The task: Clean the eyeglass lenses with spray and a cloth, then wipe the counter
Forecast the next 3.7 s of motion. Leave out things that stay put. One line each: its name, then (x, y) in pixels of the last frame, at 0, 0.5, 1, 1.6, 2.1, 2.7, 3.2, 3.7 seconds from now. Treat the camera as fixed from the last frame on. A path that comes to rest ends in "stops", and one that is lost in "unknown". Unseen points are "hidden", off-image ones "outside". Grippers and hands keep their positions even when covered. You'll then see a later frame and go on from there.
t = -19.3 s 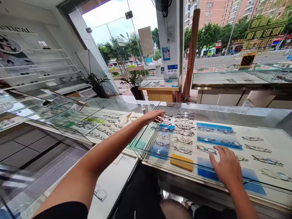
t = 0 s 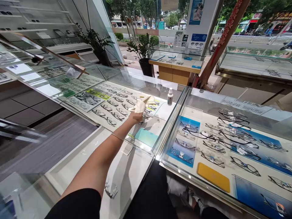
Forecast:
black-framed eyeglasses: hidden (128, 153) (132, 199) outside outside outside outside outside

